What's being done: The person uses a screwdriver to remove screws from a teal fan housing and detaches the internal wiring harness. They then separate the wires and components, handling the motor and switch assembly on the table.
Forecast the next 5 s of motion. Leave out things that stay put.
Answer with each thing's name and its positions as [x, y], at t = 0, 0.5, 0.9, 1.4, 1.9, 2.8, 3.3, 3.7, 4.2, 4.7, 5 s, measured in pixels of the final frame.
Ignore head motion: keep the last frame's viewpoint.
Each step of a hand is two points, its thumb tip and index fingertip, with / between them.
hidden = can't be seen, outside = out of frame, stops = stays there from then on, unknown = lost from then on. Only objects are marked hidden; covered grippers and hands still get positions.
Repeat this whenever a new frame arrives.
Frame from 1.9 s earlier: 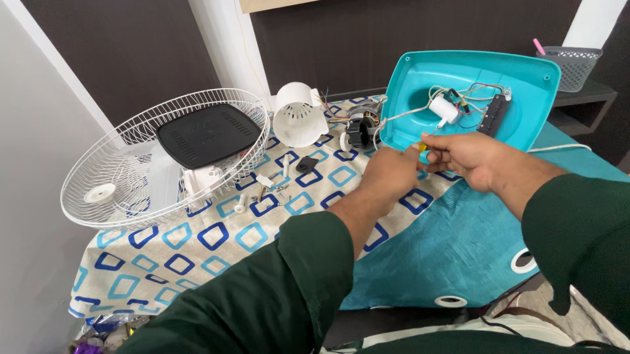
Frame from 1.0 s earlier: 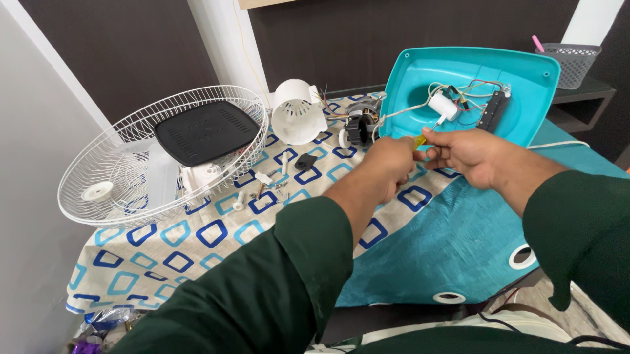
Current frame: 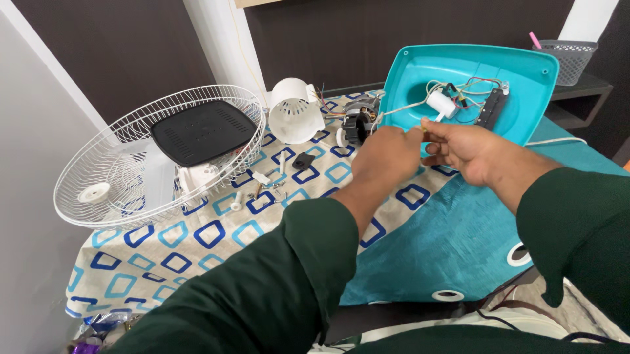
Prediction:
yellow-handled screwdriver: [422, 130] [414, 135] [419, 134] [420, 135] [419, 133] [418, 134] [421, 137] [410, 129] [378, 143] [367, 117] [366, 119]
teal fan base housing: [468, 95] [468, 95] [468, 95] [468, 95] [468, 95] [468, 95] [468, 95] [468, 95] [480, 107] stops
left hand: [413, 129]/[405, 149] [405, 123]/[415, 144] [409, 143]/[394, 152] [409, 125]/[417, 150] [405, 134]/[409, 151] [414, 143]/[422, 144] [418, 143]/[409, 149] [400, 135]/[414, 149] [384, 159]/[366, 163] [394, 150]/[363, 139] [393, 145]/[375, 142]
right hand: [423, 121]/[416, 139] [421, 125]/[417, 139] [421, 122]/[422, 136] [422, 121]/[421, 136] [422, 120]/[420, 137] [423, 120]/[420, 134] [420, 120]/[424, 139] [427, 125]/[417, 144] [430, 165]/[444, 177] [478, 152]/[494, 147] [525, 149]/[571, 119]

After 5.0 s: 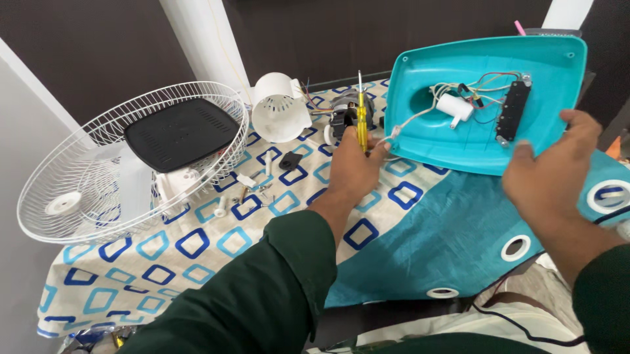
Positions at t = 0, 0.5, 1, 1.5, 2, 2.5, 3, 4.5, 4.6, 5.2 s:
yellow-handled screwdriver: [361, 116] [365, 116] [372, 116] [373, 117] [374, 117] [375, 115] [375, 115] [371, 112] [364, 119] [237, 205]
teal fan base housing: [483, 103] [466, 105] [465, 104] [467, 104] [466, 104] [467, 104] [468, 103] [466, 104] [468, 104] [457, 104]
small metal screw: hidden hidden hidden hidden hidden [450, 123] [450, 132] [424, 160] [414, 169] [292, 196]
left hand: [389, 143]/[371, 139] [403, 151]/[373, 150] [400, 158]/[375, 141] [401, 161]/[377, 145] [401, 160]/[378, 146] [403, 160]/[378, 145] [402, 162]/[379, 145] [402, 161]/[370, 138] [401, 167]/[364, 148] [261, 241]/[239, 234]
right hand: [524, 145]/[572, 115] [526, 127]/[541, 100] [443, 133]/[456, 135] [446, 131]/[454, 137] [448, 132]/[456, 127] [448, 129]/[454, 132] [448, 135]/[458, 128] [424, 162]/[428, 157] [415, 170]/[418, 165] [296, 201]/[295, 193]

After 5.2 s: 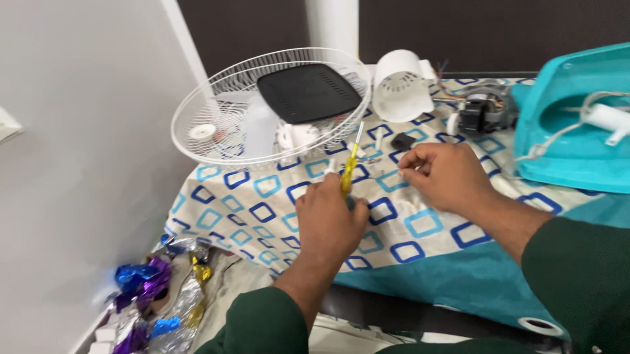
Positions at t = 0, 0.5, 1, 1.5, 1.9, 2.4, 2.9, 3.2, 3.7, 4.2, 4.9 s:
yellow-handled screwdriver: [350, 163] [354, 178] [370, 175] [561, 176] outside outside outside outside outside outside outside
teal fan base housing: [602, 118] [602, 118] [602, 118] [602, 118] [602, 118] [602, 118] [602, 118] [602, 118] [618, 114] [614, 114] [608, 116]
small metal screw: [400, 169] [384, 176] hidden hidden hidden hidden hidden hidden hidden hidden hidden
left hand: [364, 202]/[345, 190] [360, 208]/[345, 196] [378, 208]/[357, 182] [540, 237]/[526, 191] outside outside outside outside outside outside outside
right hand: [404, 175]/[404, 168] [394, 175]/[400, 159] [405, 192]/[408, 181] [532, 181]/[511, 189] outside outside outside outside outside outside outside

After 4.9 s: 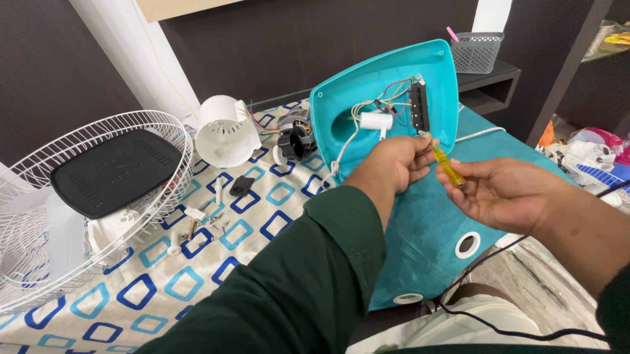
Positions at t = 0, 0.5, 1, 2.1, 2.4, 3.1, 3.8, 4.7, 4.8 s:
yellow-handled screwdriver: [443, 160] [444, 165] [448, 160] [449, 163] [450, 156] [449, 156] [454, 163] [474, 106] [474, 107]
right hand: [456, 162]/[443, 168] [448, 161]/[443, 174] [458, 160]/[451, 168] [464, 152]/[448, 165] [460, 157]/[453, 160] [452, 157]/[449, 160] [457, 172]/[456, 171] [444, 134]/[459, 124] [444, 137]/[457, 127]

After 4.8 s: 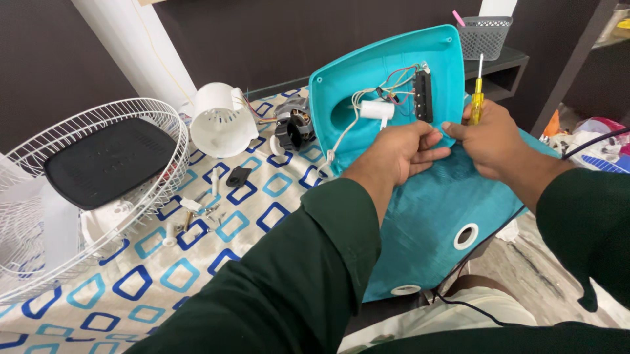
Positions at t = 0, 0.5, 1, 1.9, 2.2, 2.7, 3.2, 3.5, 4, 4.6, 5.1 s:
yellow-handled screwdriver: [477, 97] [477, 98] [477, 100] [476, 95] [467, 94] [467, 99] [469, 100] [474, 96] [496, 89] [442, 98] [448, 94]
teal fan base housing: [389, 99] [388, 101] [388, 103] [389, 105] [387, 108] [387, 112] [388, 112] [386, 112] [384, 108] [385, 101] [385, 100]
left hand: [430, 129]/[436, 133] [434, 125]/[437, 130] [429, 133]/[445, 129] [417, 145]/[421, 156] [299, 182]/[302, 180] [192, 234]/[194, 231] [190, 234]/[192, 223] [213, 210]/[209, 197] [366, 146]/[365, 133] [421, 99]/[412, 63] [415, 97]/[419, 62]
right hand: [446, 128]/[460, 118] [445, 127]/[460, 118] [449, 127]/[462, 117] [444, 123]/[464, 126] [439, 123]/[450, 121] [437, 125]/[441, 121] [439, 125]/[443, 118] [443, 122]/[458, 127] [479, 99]/[473, 112] [447, 91]/[439, 106] [448, 88]/[448, 95]

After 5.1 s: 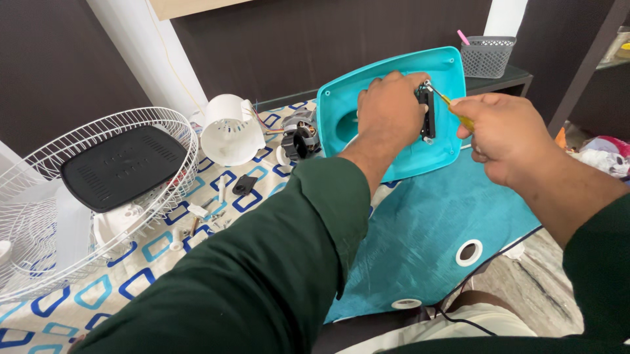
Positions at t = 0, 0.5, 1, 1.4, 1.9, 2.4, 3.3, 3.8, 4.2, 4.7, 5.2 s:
yellow-handled screwdriver: [456, 110] [461, 97] [460, 100] [449, 92] [453, 90] [452, 90] [452, 91] [451, 93] [447, 92] [461, 88] [465, 93]
right hand: [455, 104]/[456, 111] [457, 95]/[464, 97] [463, 105]/[456, 94] [455, 98]/[475, 100] [458, 88]/[464, 85] [459, 89]/[474, 81] [457, 89]/[479, 73] [457, 95]/[474, 81] [455, 95]/[476, 86] [455, 95]/[474, 75] [462, 98]/[474, 70]

